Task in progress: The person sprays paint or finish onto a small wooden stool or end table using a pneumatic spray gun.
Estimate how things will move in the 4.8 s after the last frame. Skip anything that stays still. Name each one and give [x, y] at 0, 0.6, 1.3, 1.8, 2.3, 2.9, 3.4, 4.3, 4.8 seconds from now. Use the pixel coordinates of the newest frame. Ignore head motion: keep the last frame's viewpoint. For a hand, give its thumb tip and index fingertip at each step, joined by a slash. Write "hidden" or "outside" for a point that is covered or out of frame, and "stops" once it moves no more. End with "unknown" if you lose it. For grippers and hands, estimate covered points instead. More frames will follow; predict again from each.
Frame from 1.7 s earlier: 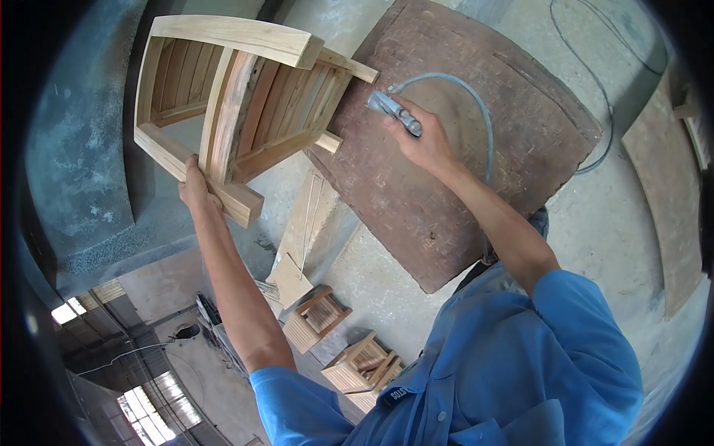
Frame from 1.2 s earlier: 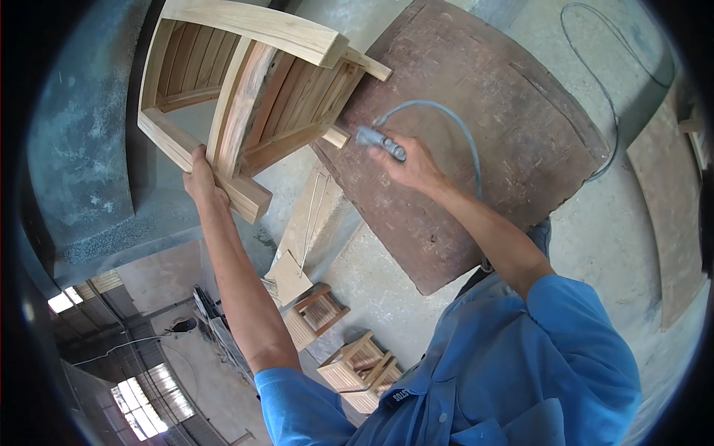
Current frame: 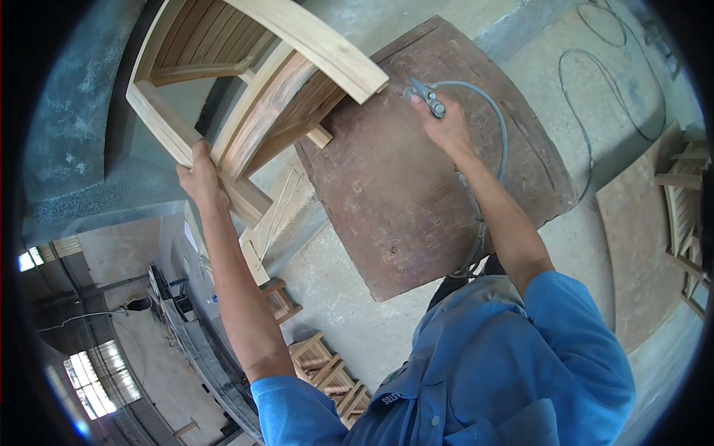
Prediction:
slatted wooden end table: [245, 87] [273, 101] [297, 160] [324, 158] [345, 160] [319, 157] [326, 136] [302, 121] [314, 127]
metal spray gun with hose: [425, 96] outside [365, 33] [518, 129] [601, 232] [637, 259] [611, 193] [486, 31] [433, 79]
brown square turntable board: [430, 162] [430, 162] [430, 162] [430, 162] [431, 194] [431, 197] [437, 185] [442, 176] [442, 176]
left hand: [203, 141]/[195, 149] [246, 204]/[230, 205] [306, 245]/[295, 249] [343, 257]/[332, 259] [354, 253]/[341, 249] [378, 250]/[343, 253] [317, 239]/[304, 236] [282, 230]/[272, 227] [290, 233]/[281, 231]
right hand: [413, 100]/[419, 94] outside [330, 44]/[324, 27] [424, 136]/[412, 114] [603, 245]/[597, 237] [639, 277]/[631, 259] [623, 231]/[598, 156] [486, 55]/[480, 12] [426, 100]/[421, 61]

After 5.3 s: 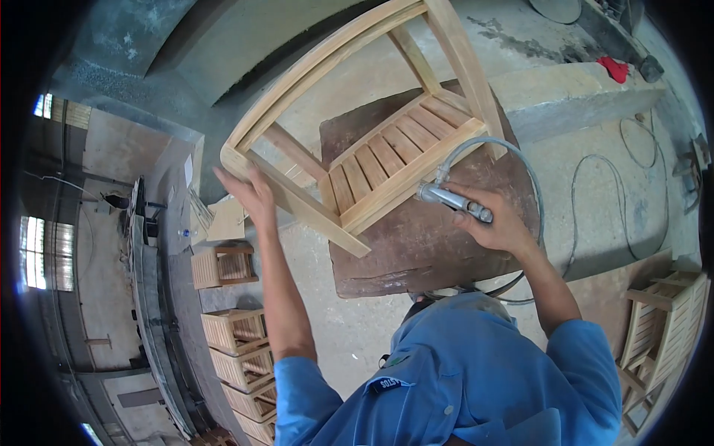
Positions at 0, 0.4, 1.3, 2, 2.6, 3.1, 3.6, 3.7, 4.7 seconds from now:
slatted wooden end table: [368, 128] [392, 127] [379, 113] [393, 102] [347, 120] [315, 126] [263, 144] [261, 148] [335, 324]
metal spray gun with hose: [452, 200] [421, 212] [403, 236] [390, 155] [503, 182] [429, 254] [401, 130] [369, 110] [541, 299]
brown square turntable board: [430, 195] [430, 195] [430, 195] [430, 195] [407, 210] [365, 212] [308, 217] [308, 217] [407, 272]
left hand: [253, 162]/[222, 159] [296, 97]/[278, 85] [296, 60]/[286, 52] [297, 57]/[289, 56] [291, 60]/[276, 63] [281, 67]/[266, 70] [273, 89]/[261, 95] [273, 93]/[261, 98] [325, 206]/[308, 181]
right hand: [453, 220]/[446, 186] [425, 233]/[409, 194] [409, 257]/[395, 225] [382, 177]/[382, 139] [480, 189]/[509, 159] [416, 264]/[443, 236] [384, 147]/[404, 107] [352, 129]/[369, 80] [532, 311]/[541, 291]

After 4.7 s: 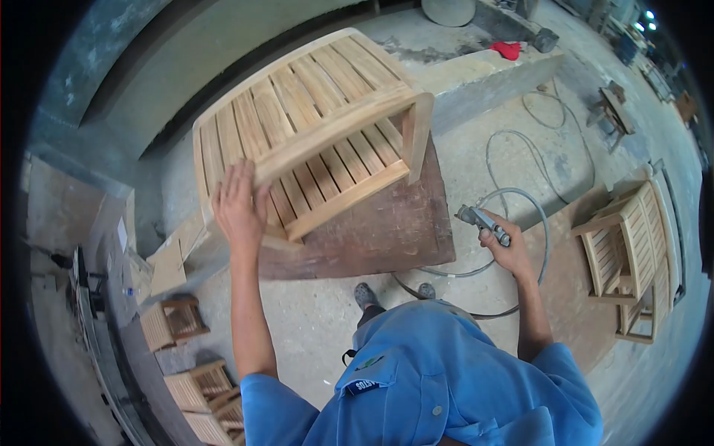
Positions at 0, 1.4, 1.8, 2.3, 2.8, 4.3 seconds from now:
slatted wooden end table: [310, 134] [322, 146] [326, 153] [323, 151] [316, 153] [316, 153]
metal spray gun with hose: [483, 223] [493, 336] [548, 317] [506, 297] [501, 314] [410, 288]
brown square turntable board: [351, 201] [362, 221] [371, 210] [369, 208] [354, 212] [354, 212]
left hand: [267, 185]/[250, 163] [347, 248]/[330, 228] [328, 252]/[307, 233] [307, 247]/[288, 232] [347, 324]/[345, 320] [314, 305]/[311, 300]
right hand: [480, 235]/[480, 218] [489, 363]/[498, 315] [537, 341]/[553, 293] [497, 310]/[507, 284] [497, 333]/[498, 298] [405, 297]/[417, 273]

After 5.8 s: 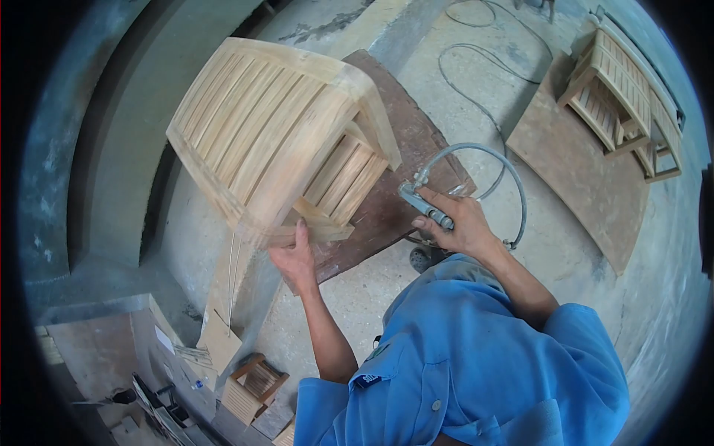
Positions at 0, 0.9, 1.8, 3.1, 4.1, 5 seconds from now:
slatted wooden end table: [284, 139] [299, 85] [289, 85] [270, 102] [252, 101] [322, 141]
metal spray gun with hose: [424, 205] [416, 141] [344, 59] outside hidden hidden
brown square turntable board: [357, 178] [368, 158] [361, 166] [362, 177] stops
left hand: [298, 222]/[268, 220] [327, 185]/[300, 190] [287, 210]/[264, 216] [259, 216]/[248, 250] [218, 198]/[233, 236] [321, 213]/[306, 240]
right hand: [418, 222]/[421, 192] [424, 150]/[407, 138] [338, 61]/[336, 58] outside outside unknown

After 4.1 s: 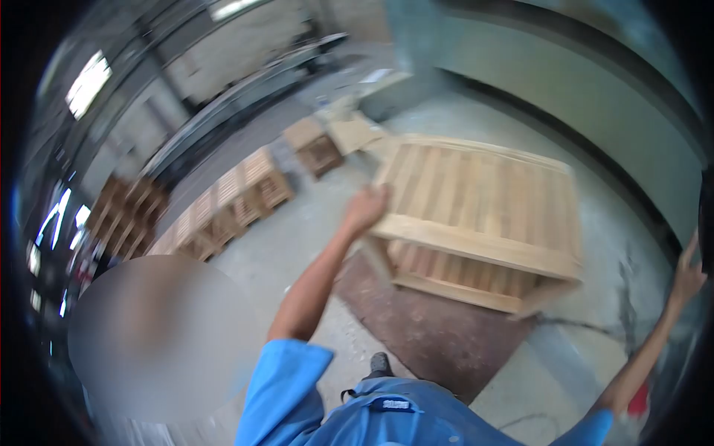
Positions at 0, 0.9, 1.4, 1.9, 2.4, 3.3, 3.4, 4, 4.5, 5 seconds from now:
slatted wooden end table: [474, 223] [389, 283] [328, 323] [303, 333] [199, 324] [144, 284] [140, 286] [127, 280] [123, 271] [135, 272]
left hand: [388, 185]/[370, 189] [343, 259]/[341, 244] [312, 292]/[326, 283] [274, 298]/[298, 287] [169, 302]/[188, 297] [127, 294]/[139, 299] [124, 295]/[135, 301] [113, 287]/[121, 292] stops

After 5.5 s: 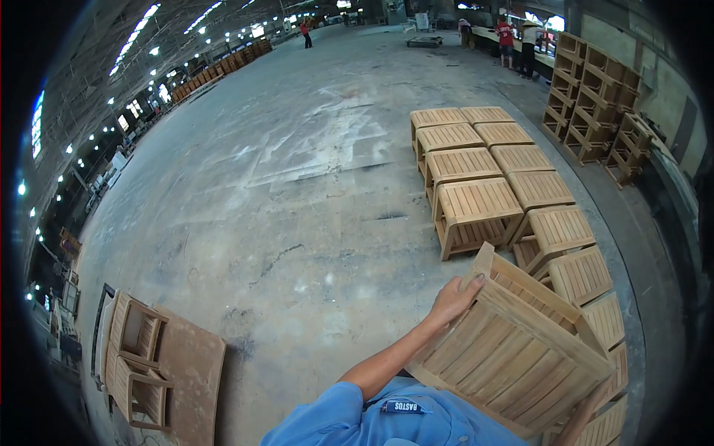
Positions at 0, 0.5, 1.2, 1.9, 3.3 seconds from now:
slatted wooden end table: [513, 346] [507, 295] [499, 225] [498, 244] hidden
left hand: [482, 276]/[470, 287] [462, 233]/[459, 245] [444, 203]/[444, 218] [454, 235]/[453, 243] [379, 427]/[386, 427]
right hand: [616, 369]/[607, 367] [603, 289]/[592, 298] [545, 201]/[543, 213] [525, 221]/[529, 232] [414, 275]/[420, 275]

